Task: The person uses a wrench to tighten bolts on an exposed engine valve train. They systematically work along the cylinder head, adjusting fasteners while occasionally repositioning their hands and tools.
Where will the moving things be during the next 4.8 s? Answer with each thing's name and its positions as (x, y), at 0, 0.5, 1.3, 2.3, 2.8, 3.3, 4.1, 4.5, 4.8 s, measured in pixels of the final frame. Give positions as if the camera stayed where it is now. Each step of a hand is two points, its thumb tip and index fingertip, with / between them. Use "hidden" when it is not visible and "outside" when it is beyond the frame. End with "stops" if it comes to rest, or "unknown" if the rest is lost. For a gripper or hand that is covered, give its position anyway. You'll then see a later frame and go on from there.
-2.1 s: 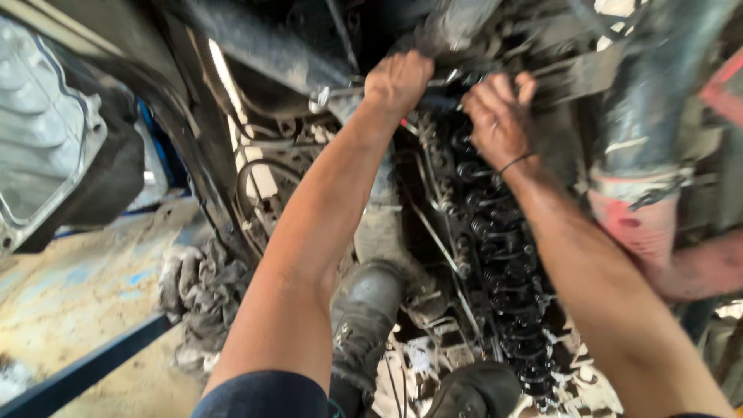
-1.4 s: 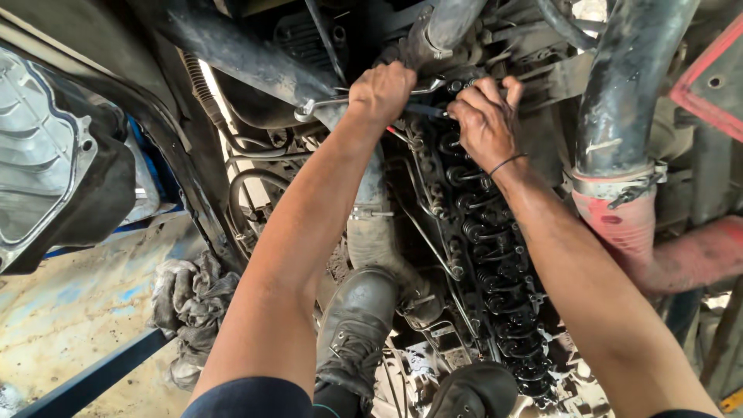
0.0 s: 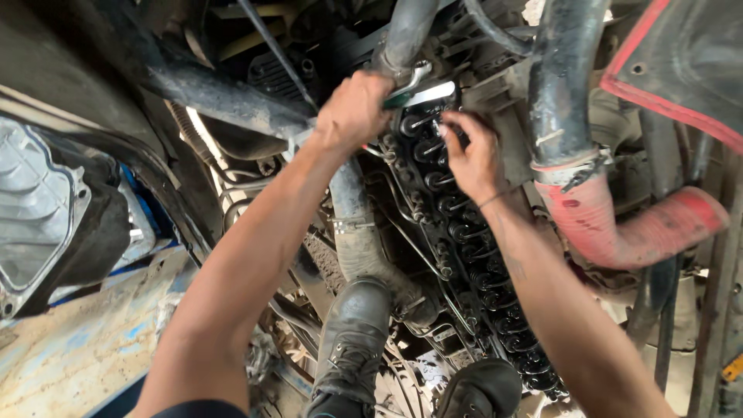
silver ring wrench: (358, 109) (405, 156) (362, 180) (367, 181) (384, 182) (382, 182) (340, 202) stops
green-handled screwdriver: (392, 103) (435, 126) (389, 149) (395, 152) (406, 150) (404, 150) (355, 185) stops
steel feeler gauge: (427, 94) (458, 131) (439, 187) (429, 173) (434, 179) (436, 176) (431, 175) stops
left hand: (387, 113)/(388, 100) (463, 149)/(441, 150) (411, 155)/(392, 169) (411, 160)/(395, 160) (410, 163)/(400, 162) (411, 163)/(399, 165) (367, 183)/(357, 185) stops
right hand: (442, 127)/(443, 114) (449, 170)/(442, 155) (442, 210)/(434, 210) (435, 193)/(436, 183) (439, 202)/(436, 194) (439, 200)/(437, 192) (432, 197)/(431, 187) (432, 192)/(435, 183) (426, 203)/(437, 197)

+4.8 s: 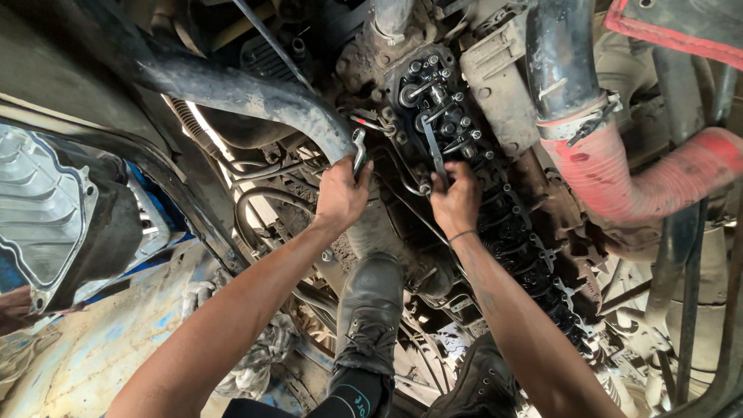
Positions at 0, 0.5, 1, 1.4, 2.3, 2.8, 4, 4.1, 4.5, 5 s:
silver ring wrench: (345, 189) (345, 188) (345, 189) (347, 187) (408, 201) (434, 200) (469, 150) (471, 159) (488, 157) (495, 169)
green-handled screwdriver: (359, 166) (359, 164) (360, 163) (361, 161) (391, 183) (409, 197) (439, 78) (435, 78) (441, 81) hidden
left hand: (369, 163)/(362, 164) (369, 162)/(360, 163) (371, 160)/(360, 161) (370, 160)/(361, 157) (454, 187)/(442, 202) (437, 205)/(418, 216) (445, 96)/(438, 68) (442, 95)/(437, 70) (449, 98)/(439, 76) (444, 85)/(434, 75)
right hand: (434, 176)/(445, 169) (438, 180)/(445, 172) (440, 182)/(442, 170) (443, 184)/(446, 167) (451, 162)/(435, 159) (478, 145)/(455, 149) (477, 181)/(479, 176) (491, 186)/(488, 185) (552, 210)/(559, 205) (559, 226)/(562, 217)

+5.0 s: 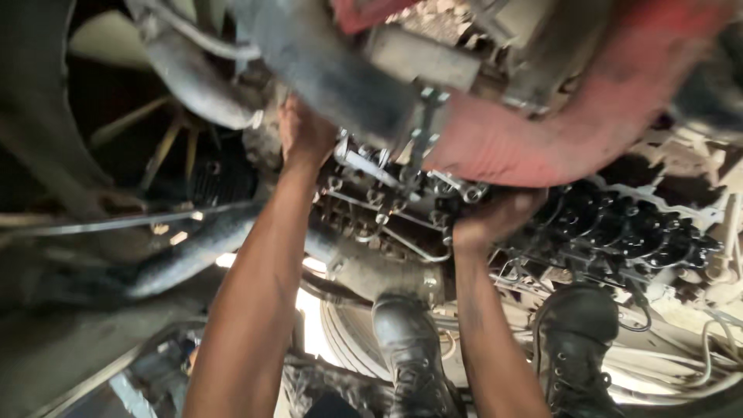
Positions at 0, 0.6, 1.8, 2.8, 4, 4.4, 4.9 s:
silver ring wrench: (427, 172) hidden (393, 129) (393, 112) (369, 139) (375, 147) (375, 149)
green-handled screwdriver: hidden hidden (321, 98) (326, 97) (252, 155) (261, 132) (272, 125)
left hand: (334, 101)/(322, 95) (356, 104)/(329, 71) (335, 111)/(309, 93) (341, 113)/(318, 98) (268, 148)/(260, 137) (277, 124)/(263, 117) (287, 118)/(276, 110)
right hand: (527, 205)/(542, 166) (566, 178)/(604, 152) (403, 139)/(414, 129) (392, 113)/(401, 116) (364, 131)/(378, 119) (378, 147)/(397, 149) (378, 151)/(395, 150)

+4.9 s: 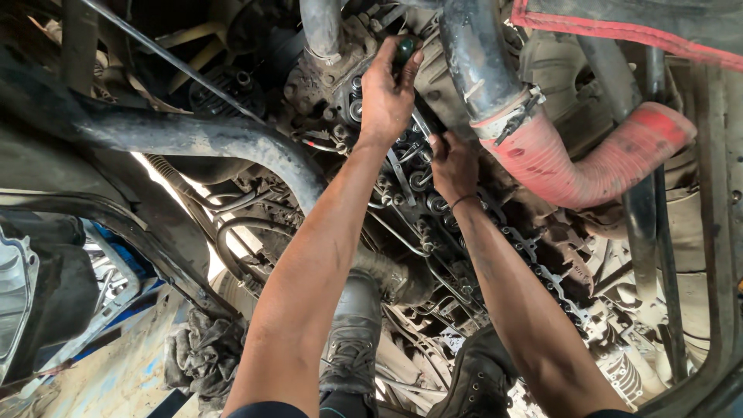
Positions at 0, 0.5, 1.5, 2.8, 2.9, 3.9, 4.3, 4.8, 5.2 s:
silver ring wrench: (427, 134) (428, 134) (427, 131) (423, 135) (423, 139) (431, 142) (443, 132) stops
green-handled screwdriver: (403, 53) (403, 55) (423, 71) stops
left hand: (421, 54)/(411, 46) (414, 57)/(414, 37) (417, 88)/(427, 59) (422, 87)/(424, 62) (423, 86)/(422, 61) (418, 87)/(421, 58) (414, 91)/(419, 56) (417, 92)/(419, 59) (423, 89)/(420, 56)
right hand: (432, 135)/(440, 143) (432, 135)/(439, 144) (431, 133)/(445, 139) (430, 140)/(436, 149) (428, 145)/(433, 158) (429, 154)/(436, 144) (442, 133)/(444, 133) (444, 126)/(450, 132) (441, 134)/(454, 126)

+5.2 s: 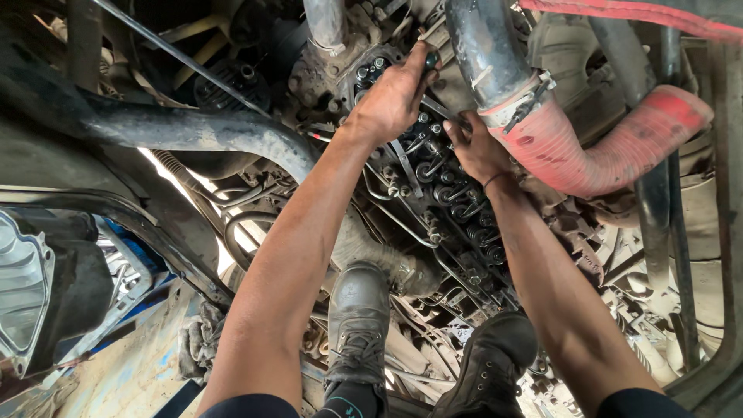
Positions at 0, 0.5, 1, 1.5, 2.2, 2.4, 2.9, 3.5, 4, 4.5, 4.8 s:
left hand: (428, 77)/(424, 43) (429, 78)/(427, 50) (427, 76)/(427, 54) (425, 79)/(424, 48) (437, 65)/(429, 46) (427, 57)/(426, 56) (416, 45)/(410, 57) (422, 46)/(414, 72) (428, 47)/(416, 82) (430, 42)/(419, 78) (428, 44)/(422, 74)
right hand: (447, 124)/(460, 115) (445, 145)/(447, 143) (415, 193)/(413, 199) (416, 193)/(418, 192) (415, 192)/(416, 192) (414, 193)/(416, 192) (415, 192)/(416, 194) (417, 193)/(417, 195) (460, 139)/(468, 127) (444, 116)/(445, 123) (441, 118)/(447, 124)

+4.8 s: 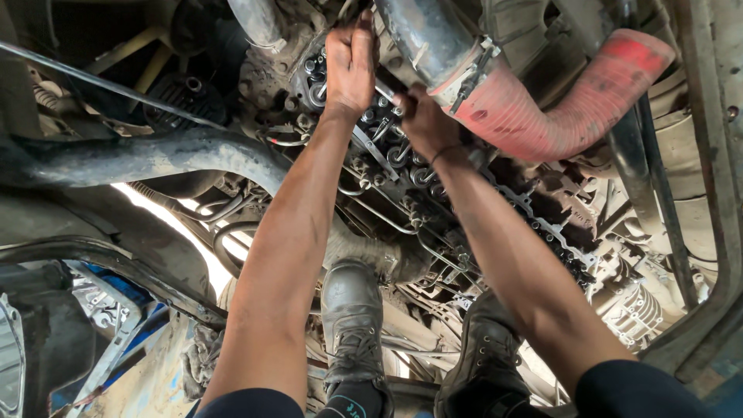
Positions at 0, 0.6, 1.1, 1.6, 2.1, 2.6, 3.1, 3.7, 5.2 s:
right hand: (397, 98)/(405, 104) (400, 88)/(411, 93) (391, 171)/(399, 176) (389, 173)/(389, 174) (393, 174)/(389, 176) (391, 174)/(388, 177) (392, 172)/(390, 179) (391, 178)/(389, 184) (390, 171)/(386, 179)

